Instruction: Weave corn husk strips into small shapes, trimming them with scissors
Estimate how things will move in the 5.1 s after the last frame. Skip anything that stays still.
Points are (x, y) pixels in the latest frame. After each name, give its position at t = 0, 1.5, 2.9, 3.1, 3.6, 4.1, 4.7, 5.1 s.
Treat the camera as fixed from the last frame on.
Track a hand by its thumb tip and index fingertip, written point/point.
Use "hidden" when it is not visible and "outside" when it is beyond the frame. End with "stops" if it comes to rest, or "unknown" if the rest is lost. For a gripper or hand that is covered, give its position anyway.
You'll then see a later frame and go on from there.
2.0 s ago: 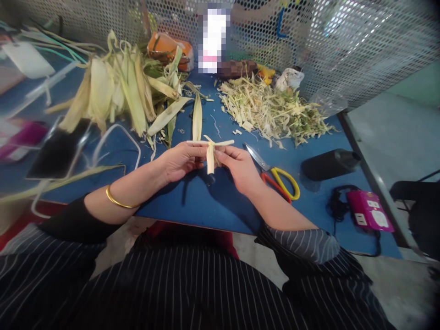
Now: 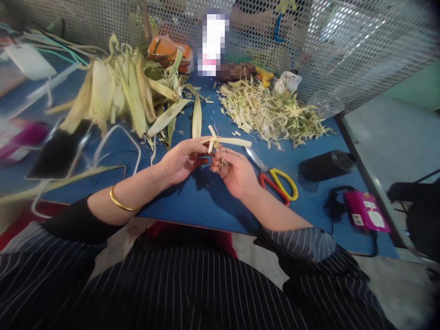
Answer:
left hand: (211, 152)/(222, 143) (215, 147)/(216, 149) (214, 146)/(217, 146) (209, 141)/(214, 141) (216, 148)/(213, 147) (213, 148)/(211, 146) (217, 152)/(216, 148) (216, 153)/(215, 144)
right hand: (219, 152)/(218, 155) (215, 159)/(214, 167) (216, 156)/(214, 165) (216, 155)/(213, 159) (220, 153)/(217, 161) (208, 159)/(211, 167) (217, 152)/(219, 148) (218, 152)/(220, 152)

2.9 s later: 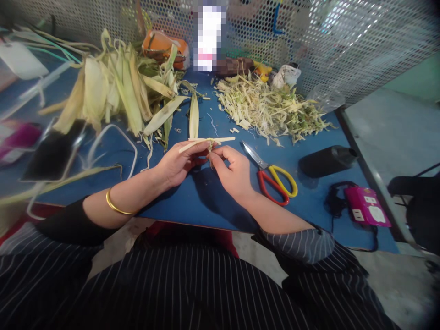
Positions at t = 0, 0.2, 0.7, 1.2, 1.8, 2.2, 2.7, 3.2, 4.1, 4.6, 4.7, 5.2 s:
woven corn husk strip figure: (209, 143) (207, 139) (204, 140) (202, 139) (209, 144) (212, 147) (216, 142) (211, 143) (240, 122) (223, 140) stops
small narrow corn husk leaf: (164, 115) (164, 115) (164, 115) (164, 115) (164, 115) (164, 115) (164, 115) (164, 115) (164, 115) (165, 109) (165, 109) (175, 107)
left hand: (210, 144)/(214, 144) (205, 138)/(211, 139) (212, 146)/(210, 145) (209, 146)/(207, 143) (214, 150)/(212, 146) (213, 151)/(212, 142) (200, 141)/(209, 136) (212, 144)/(210, 138) (157, 96)/(161, 79) (158, 128)/(157, 127) (157, 129)/(156, 130) (171, 122)/(169, 125)
right hand: (212, 155)/(211, 163) (213, 153)/(210, 157) (217, 151)/(214, 159) (204, 158)/(208, 165) (213, 150)/(215, 146) (215, 150)/(216, 150) (222, 145)/(222, 142) (215, 149)/(216, 154) (247, 132)/(242, 136) (233, 141)/(232, 142) (230, 142)/(230, 143) (224, 148)/(222, 148)

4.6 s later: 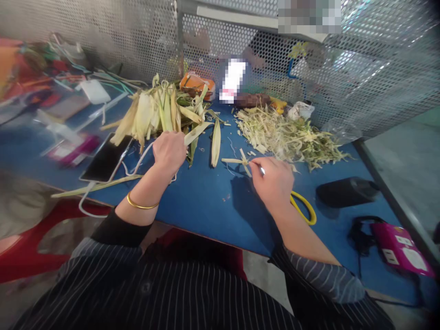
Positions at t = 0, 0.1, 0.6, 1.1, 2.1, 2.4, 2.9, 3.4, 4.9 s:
small narrow corn husk leaf: (197, 132) (197, 133) (206, 131) (204, 142) stops
left hand: (189, 147)/(188, 145) (187, 147)/(186, 148) (201, 143)/(197, 145) (187, 166)/(175, 167) (181, 155)/(186, 156) (191, 151)/(193, 151) (229, 173)/(234, 174) (228, 179)/(227, 183) (132, 104)/(128, 107)
right hand: (253, 163)/(252, 164) (251, 164)/(250, 165) (246, 169)/(243, 169) (241, 172)/(239, 173) (292, 148)/(306, 136) (266, 159)/(267, 146) (241, 174)/(235, 168) (236, 178)/(232, 167) (261, 160)/(267, 146)

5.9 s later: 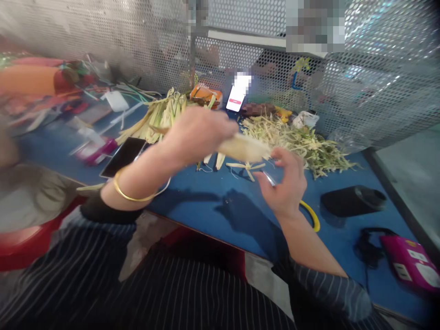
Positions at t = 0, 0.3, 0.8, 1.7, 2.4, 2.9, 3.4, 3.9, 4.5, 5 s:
wide pale yellow corn husk: (237, 147) (238, 179) (232, 159) (240, 156) (251, 162) (257, 166) (254, 163) (247, 160) (231, 189) (212, 180)
left hand: (226, 146)/(229, 149) (246, 162)/(237, 160) unknown
right hand: (255, 173)/(269, 152) (247, 176)/(248, 184) (246, 175)/(244, 179) (253, 172)/(251, 177) (251, 172)/(258, 167) (269, 166)/(264, 171) (260, 169)/(260, 173) (252, 172)/(252, 174) (231, 187)/(233, 190) (222, 191)/(224, 174)

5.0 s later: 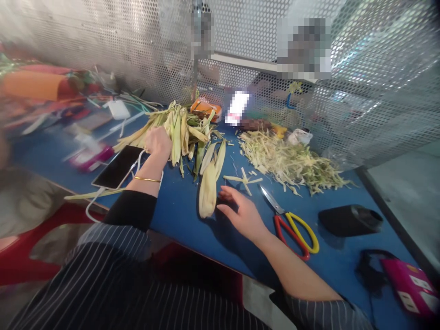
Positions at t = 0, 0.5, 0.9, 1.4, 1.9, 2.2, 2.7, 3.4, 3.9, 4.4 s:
long yellow-green corn husk: (159, 124) (154, 106) (250, 158) (259, 178) (271, 175) (306, 171) (187, 163) stops
whitish corn husk strip: hidden hidden hidden hidden (245, 156) (204, 127) (189, 110) (219, 131) (291, 171) (269, 177)
left hand: (168, 137)/(170, 134) (152, 119)/(153, 121) (238, 170)/(230, 174) (240, 182)/(235, 185) (229, 164)/(226, 167) (195, 138)/(193, 142) (186, 131)/(185, 140) (207, 144)/(205, 151) (256, 179)/(254, 180) (257, 186)/(254, 188)
right hand: (219, 205)/(221, 187) (220, 207)/(218, 190) (244, 188)/(243, 180) (248, 188)/(245, 181) (269, 181)/(265, 183) (302, 179)/(298, 179) (224, 167)/(227, 165) (289, 142)/(292, 129) (259, 171)/(258, 172) (266, 171)/(264, 174)

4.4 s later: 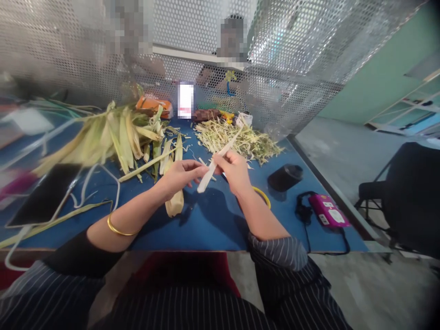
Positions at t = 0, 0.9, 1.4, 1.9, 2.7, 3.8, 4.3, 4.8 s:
whitish corn husk strip: (219, 160) (206, 167) (202, 152) (214, 139) (202, 145) (204, 187) (205, 183) (206, 188)
scissors with red and yellow handles: (258, 194) (258, 194) (242, 188) (250, 174) (246, 180) (248, 195) stops
left hand: (209, 171)/(209, 173) (199, 165)/(203, 167) (200, 155)/(200, 156) (213, 140)/(209, 143) (210, 140)/(208, 141) (199, 155)/(198, 163) (199, 162)/(200, 161) (201, 162)/(200, 165)
right hand: (215, 155)/(215, 158) (207, 169)/(208, 174) (253, 200)/(252, 181) (241, 178)/(243, 166) (244, 186)/(249, 177) (199, 167)/(202, 174) (203, 169)/(205, 177) (207, 166)/(206, 171)

